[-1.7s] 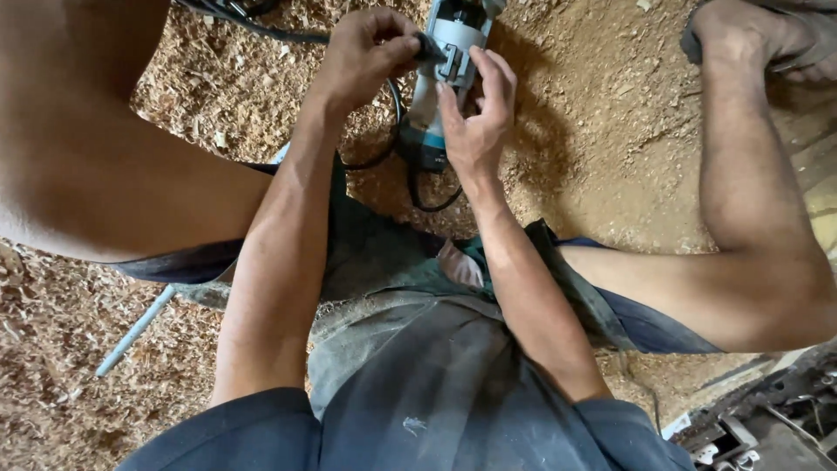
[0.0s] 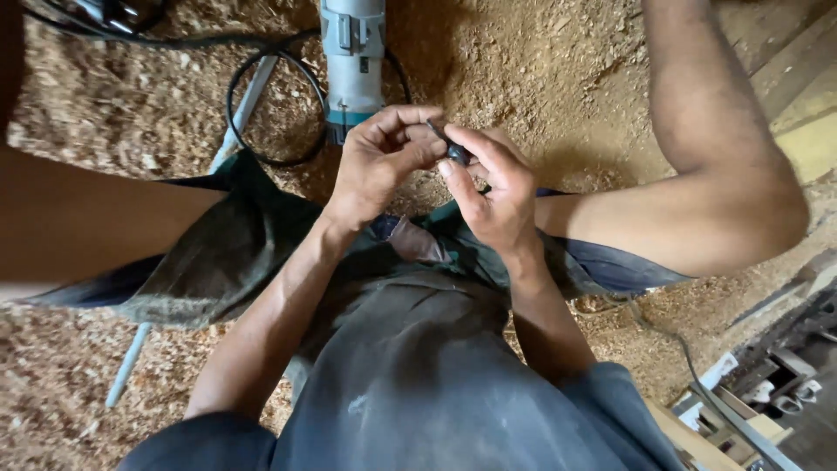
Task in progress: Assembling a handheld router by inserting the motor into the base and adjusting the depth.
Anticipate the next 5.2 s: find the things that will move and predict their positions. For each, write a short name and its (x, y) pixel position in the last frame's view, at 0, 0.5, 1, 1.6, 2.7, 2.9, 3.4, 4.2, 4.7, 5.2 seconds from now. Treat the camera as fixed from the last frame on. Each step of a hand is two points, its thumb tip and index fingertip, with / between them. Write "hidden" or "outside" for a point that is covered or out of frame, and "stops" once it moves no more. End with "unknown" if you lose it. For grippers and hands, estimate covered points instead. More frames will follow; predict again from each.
black clamp knob with bolt: (455, 152) (501, 215) (580, 131) hidden (347, 115) (347, 112) (345, 111) (361, 97) stops
right hand: (444, 161)/(450, 125) (501, 226)/(497, 205) (588, 131)/(594, 128) (402, 169)/(404, 144) (407, 109)/(410, 94) (404, 109)/(404, 94) (406, 111)/(402, 95) (412, 111)/(413, 93) stops

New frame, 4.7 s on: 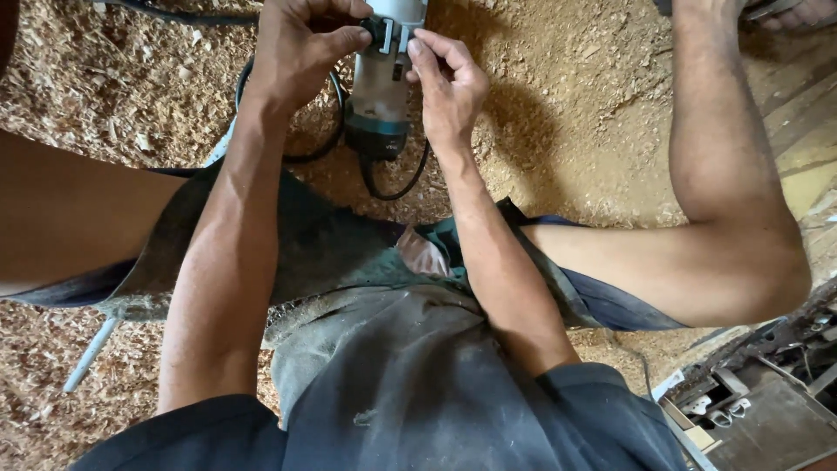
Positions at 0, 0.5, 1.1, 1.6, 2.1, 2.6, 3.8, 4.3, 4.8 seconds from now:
black clamp knob with bolt: (373, 29) (371, 31) (370, 34) (370, 33) (371, 33) (366, 36) (360, 40) (366, 35) (367, 31)
left hand: (369, 37)/(366, 12) (366, 37)/(363, 11) (363, 45)/(364, 14) (358, 45)/(365, 24) (359, 49)/(362, 34) (357, 53)/(356, 24) (356, 38)/(356, 24) (363, 34)/(361, 19) (363, 32)/(360, 16)
right hand: (412, 52)/(418, 38) (413, 54)/(416, 38) (409, 54)/(413, 39) (408, 50)/(408, 50) (409, 42)/(409, 50) (403, 54)/(404, 52) (401, 58)/(407, 53) (403, 54)/(413, 41) (404, 48)/(411, 31)

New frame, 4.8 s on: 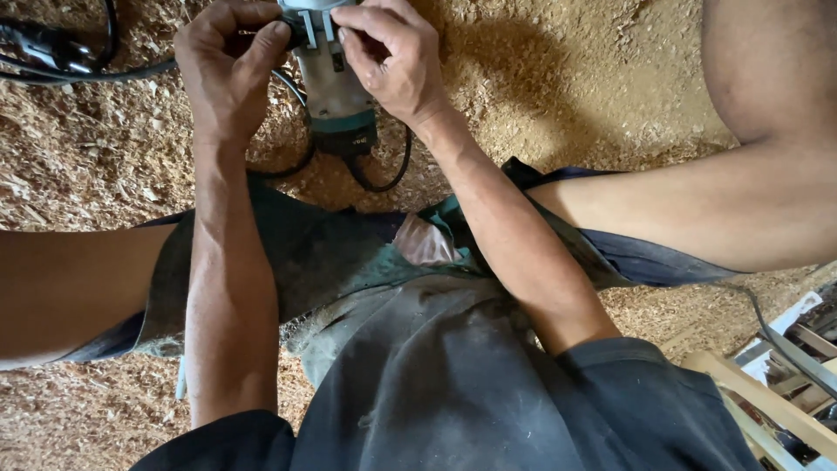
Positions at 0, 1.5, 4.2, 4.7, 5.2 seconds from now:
left hand: (288, 31)/(280, 16) (286, 37)/(278, 33) (289, 51)/(271, 42) (289, 57)/(270, 41) (276, 50)/(249, 40)
right hand: (338, 31)/(336, 11) (340, 29)/outside (333, 22)/(337, 14) (342, 22)/(346, 38) (334, 46)/(335, 29)

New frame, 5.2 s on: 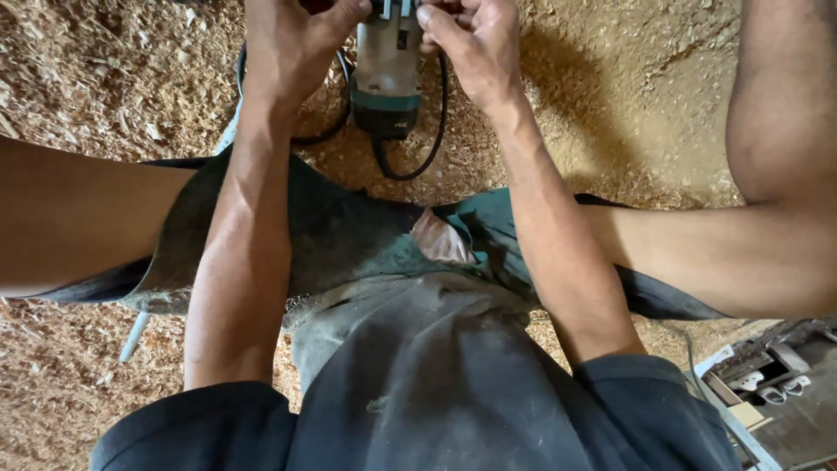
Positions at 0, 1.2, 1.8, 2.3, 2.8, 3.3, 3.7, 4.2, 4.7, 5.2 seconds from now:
left hand: outside (350, 1)/outside (362, 0)/outside outside outside outside outside stops
right hand: (421, 17)/(426, 1) (412, 13)/(412, 15) (413, 6)/(411, 18) (421, 2)/(420, 4) (433, 6)/outside outside outside outside outside outside

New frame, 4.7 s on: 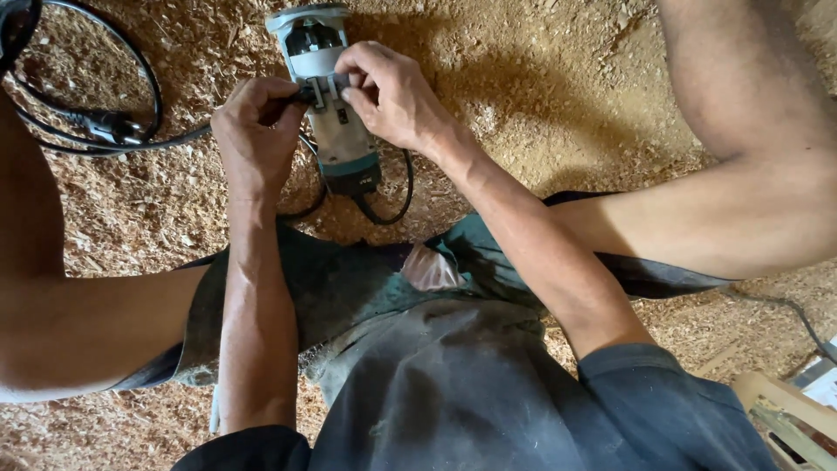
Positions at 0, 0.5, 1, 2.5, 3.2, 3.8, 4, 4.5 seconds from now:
grey and teal corded trim router: (332, 107) (332, 107) (332, 107) (332, 107) (324, 110) (373, 223) (381, 230) (368, 241)
black clamp knob with bolt: (305, 93) (303, 92) (300, 91) (297, 98) (305, 113) (358, 261) (365, 264) (348, 274)
left hand: (297, 103)/(294, 89) (294, 100)/(293, 85) (294, 98)/(291, 86) (294, 107)/(289, 91) (342, 115)/(274, 85) (358, 226)/(353, 194) (362, 235)/(361, 202) (347, 246)/(345, 211)
right hand: (347, 89)/(348, 80) (340, 83)/(336, 63) (348, 86)/(333, 70) (361, 97)/(337, 80) (319, 151)/(335, 137) (360, 289)/(370, 203) (366, 289)/(380, 216) (344, 302)/(369, 211)

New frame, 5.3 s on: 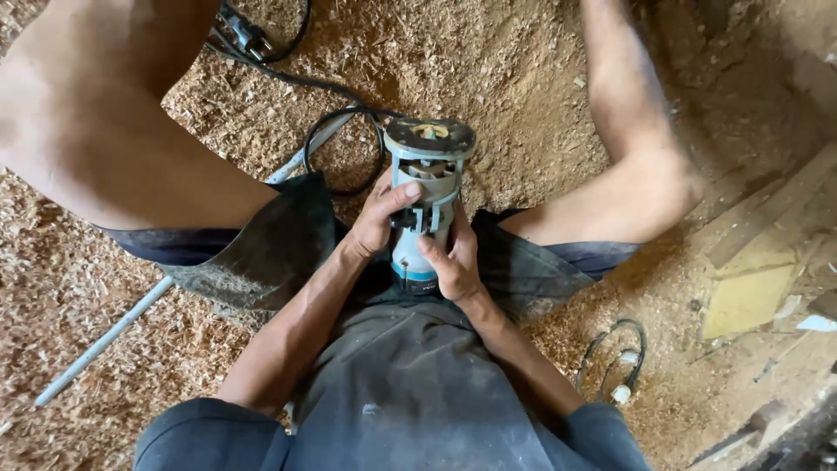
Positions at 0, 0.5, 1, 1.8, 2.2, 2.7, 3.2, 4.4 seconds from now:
left hand: (423, 190)/(428, 169) (414, 183)/(423, 168) (411, 183)/(422, 170) (411, 181)/(425, 172) (419, 186)/(431, 174) (415, 184)/(426, 175) (412, 177)/(423, 173) (410, 177)/(421, 175)
right hand: (414, 242)/(434, 184) (414, 238)/(433, 185) (414, 238)/(431, 187) (411, 239)/(431, 186) (426, 247)/(450, 193) (438, 226)/(439, 219) (434, 223)/(432, 216) (431, 227)/(436, 215)

